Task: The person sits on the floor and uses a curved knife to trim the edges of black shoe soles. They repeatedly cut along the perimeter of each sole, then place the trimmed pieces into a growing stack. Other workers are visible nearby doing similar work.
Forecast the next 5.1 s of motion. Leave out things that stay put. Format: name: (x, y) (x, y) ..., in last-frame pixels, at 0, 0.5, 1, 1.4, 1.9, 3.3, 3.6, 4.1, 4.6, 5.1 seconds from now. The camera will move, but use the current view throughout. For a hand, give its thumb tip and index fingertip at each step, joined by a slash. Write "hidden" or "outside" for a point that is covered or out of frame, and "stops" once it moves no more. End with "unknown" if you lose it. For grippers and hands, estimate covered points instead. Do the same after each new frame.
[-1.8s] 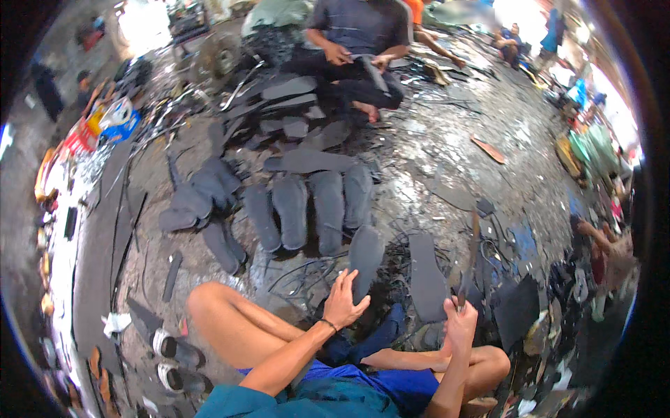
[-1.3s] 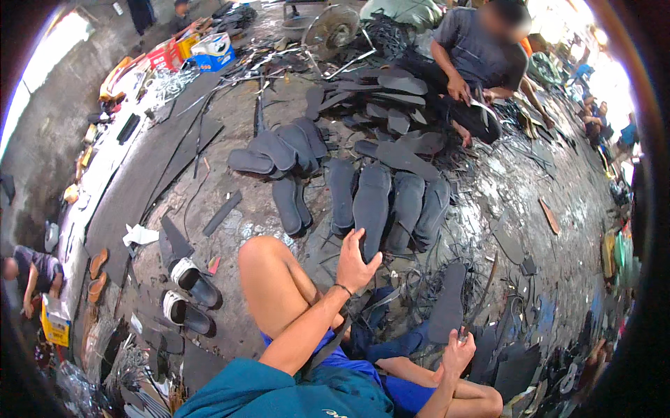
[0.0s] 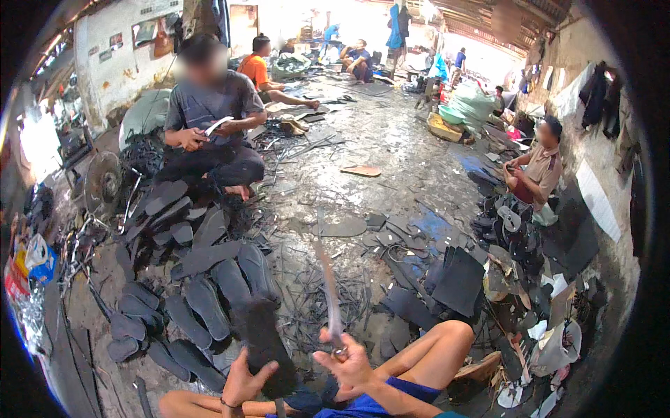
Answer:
black shoe sole with logo: (266, 345) (279, 342) (228, 397) outside outside outside (216, 357) (210, 385) (216, 396) (228, 407)
curved knife: (332, 303) (378, 313) (302, 347) (272, 411) (226, 363) (244, 370) (299, 338) (296, 408) (239, 400) (261, 412)
left hand: (277, 365)/(267, 349) (226, 340)/(207, 329) (162, 359)/(172, 356) (201, 386)/(208, 382) (221, 386)/(221, 379) outside/(269, 410) (239, 377)/(240, 369) (239, 400)/(244, 391) outside/(246, 410) outside
right hand: (317, 356)/(323, 336) (335, 344)/(339, 343) (328, 382)/(332, 369) outside/(317, 407) (282, 383)/(278, 369) (316, 397)/(305, 385) (342, 373)/(338, 362) outside/(346, 408) (290, 414)/(285, 402) outside/(306, 409)

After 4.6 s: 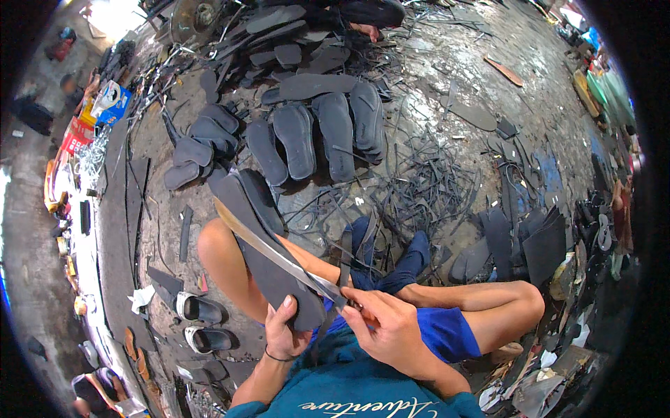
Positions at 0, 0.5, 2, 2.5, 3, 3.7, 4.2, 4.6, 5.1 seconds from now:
black shoe sole with logo: (266, 253) (274, 269) (278, 316) (301, 325) (308, 254) (271, 230) (276, 253) (314, 212) (414, 171)
curved knife: (293, 270) (310, 290) (321, 289) (307, 282) (311, 159) (353, 283) (314, 278) (453, 215) (546, 344)
left hand: (287, 297)/(293, 279) (278, 310)/(300, 305) (261, 269)/(268, 255) (314, 299)/(316, 288) (336, 287)/(315, 224) (287, 237)/(308, 222) (304, 282)/(309, 273) (340, 263)/(337, 229) (410, 215)/(392, 181)
right hand: (344, 310)/(348, 291) (360, 323)/(363, 306) (375, 317)/(383, 297) (394, 312)/(396, 287) (388, 258)/(357, 215) (396, 329)/(407, 312) (366, 325)/(370, 308) (438, 289)/(450, 260) (526, 349)/(539, 357)

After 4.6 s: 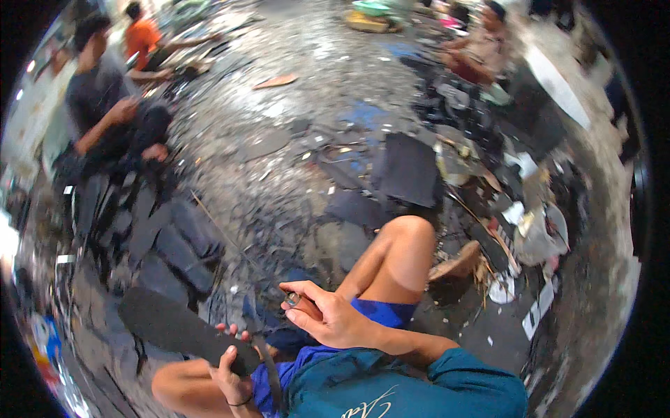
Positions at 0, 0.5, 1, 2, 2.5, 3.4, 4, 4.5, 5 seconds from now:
black shoe sole with logo: (186, 330) (224, 250) (229, 246) (292, 261) (293, 269) (132, 384) (143, 345) (165, 352) (181, 380)
curved knife: (251, 261) (482, 226) hidden hidden hidden hidden hidden hidden hidden
pile of black rubber trimmings: (274, 225) hidden hidden hidden hidden (259, 234) (249, 229) (277, 201) (280, 181)
left hand: (227, 348)/(213, 327) (241, 281)/(224, 265) (239, 287)/(213, 259) (278, 297)/(270, 258) (302, 313)/(271, 276) (147, 408)/(134, 399) (159, 367)/(147, 360) (183, 370)/(174, 366) (194, 387)/(183, 391)
right hand: (291, 314)/(284, 287) (467, 249)/(488, 239) (543, 247)/(547, 239) (561, 216)/(572, 214) (330, 301)/(322, 266) (249, 304)/(231, 294) (274, 318)/(248, 307) (283, 216)/(277, 194) (230, 250)/(215, 237)

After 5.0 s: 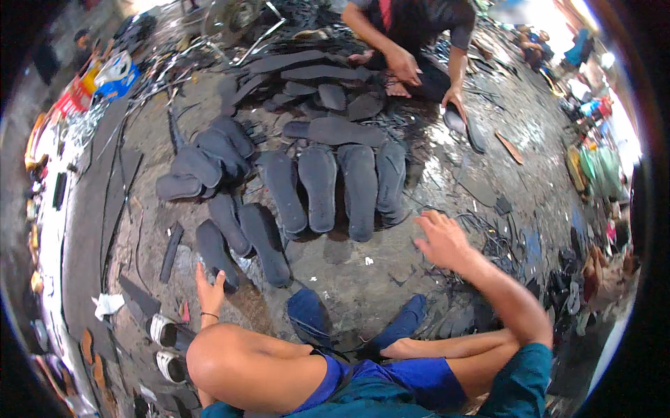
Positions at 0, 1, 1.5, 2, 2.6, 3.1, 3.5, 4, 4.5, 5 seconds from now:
stack of black soles: (392, 182) (389, 184) (433, 225) (506, 257) (506, 242) (423, 236) (405, 228) (431, 243) (433, 240) (409, 238)
black shoe sole: (359, 191) (360, 185) (380, 235) (371, 233) (368, 237) hidden hidden hidden hidden hidden
left hand: (218, 272)/(202, 261) (378, 229)/(366, 199) (406, 274)/(385, 251) (390, 272)/(372, 248) (390, 275)/(374, 250) (427, 264)/(422, 251) (415, 227)/(408, 178) (424, 253)/(452, 205) (425, 223)/(421, 195) (379, 296)/(368, 296)
right hand: (421, 244)/(420, 220) (381, 192)/(405, 190) (427, 247)/(447, 231) (488, 263)/(505, 269) (492, 249)/(508, 253) (408, 251)/(432, 228) (405, 256)/(425, 226) (412, 265)/(430, 230) (433, 257)/(417, 245) (411, 263)/(430, 241)

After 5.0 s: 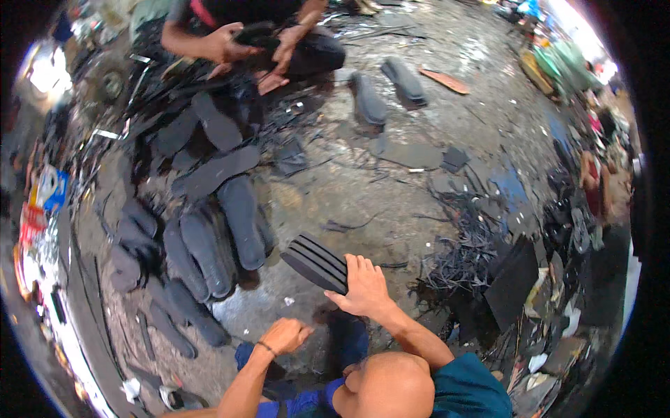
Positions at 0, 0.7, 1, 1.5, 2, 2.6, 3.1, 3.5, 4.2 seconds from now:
stack of black soles: (319, 264) (424, 206) stops
stack of black soles: (244, 222) (250, 209) (275, 217) (320, 266) (308, 270) (348, 241) (387, 213) stops
left hand: (313, 332)/(305, 331) (272, 232)/(233, 221) (303, 249)/(264, 239) (338, 294)/(311, 224) (296, 287)/(297, 244) (346, 253)/(330, 236) (393, 217)/(371, 213) (286, 199)/(268, 178) (227, 189)/(222, 178)
right hand: (331, 292)/(349, 257) (418, 201)/(437, 203) (328, 243)/(343, 223) (315, 284)/(328, 248) (316, 287)/(322, 257) (352, 263)/(358, 241) (428, 217)/(432, 215) (449, 220)/(456, 212) (323, 262)/(324, 239)

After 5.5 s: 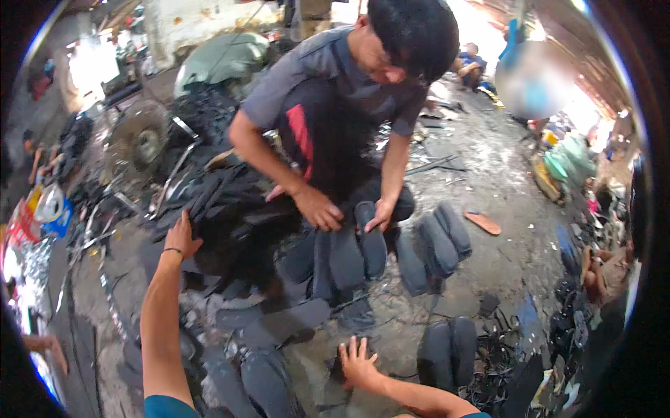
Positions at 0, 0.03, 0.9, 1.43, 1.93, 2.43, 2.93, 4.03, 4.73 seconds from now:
black shoe sole: hidden hidden (343, 406) (374, 394) (394, 390) (394, 390) (394, 390) (396, 370) (252, 396)
black shoe sole: (207, 196) (203, 197) (296, 363) (334, 417) (346, 409) outside (345, 400) (368, 394) (368, 394)
black shoe sole: hidden hidden (306, 382) (363, 400) (363, 400) (363, 400) (363, 400) hidden hidden
black shoe sole: outside outside outside outside outside outside outside (332, 402) (340, 417)
left hand: (197, 240)/(185, 208) (197, 241)/(182, 210) (297, 389)/(300, 382) outside/(336, 413) (348, 417)/(349, 408) outside/(323, 417) outside outside/(357, 413) (254, 404)/(229, 393)
right hand: (344, 386)/(343, 345) (346, 385)/(345, 344) (372, 414)/(373, 383) (377, 400)/(378, 386) outside/(372, 409) outside outside/(363, 399) (400, 392)/(413, 376) outside/(272, 405)

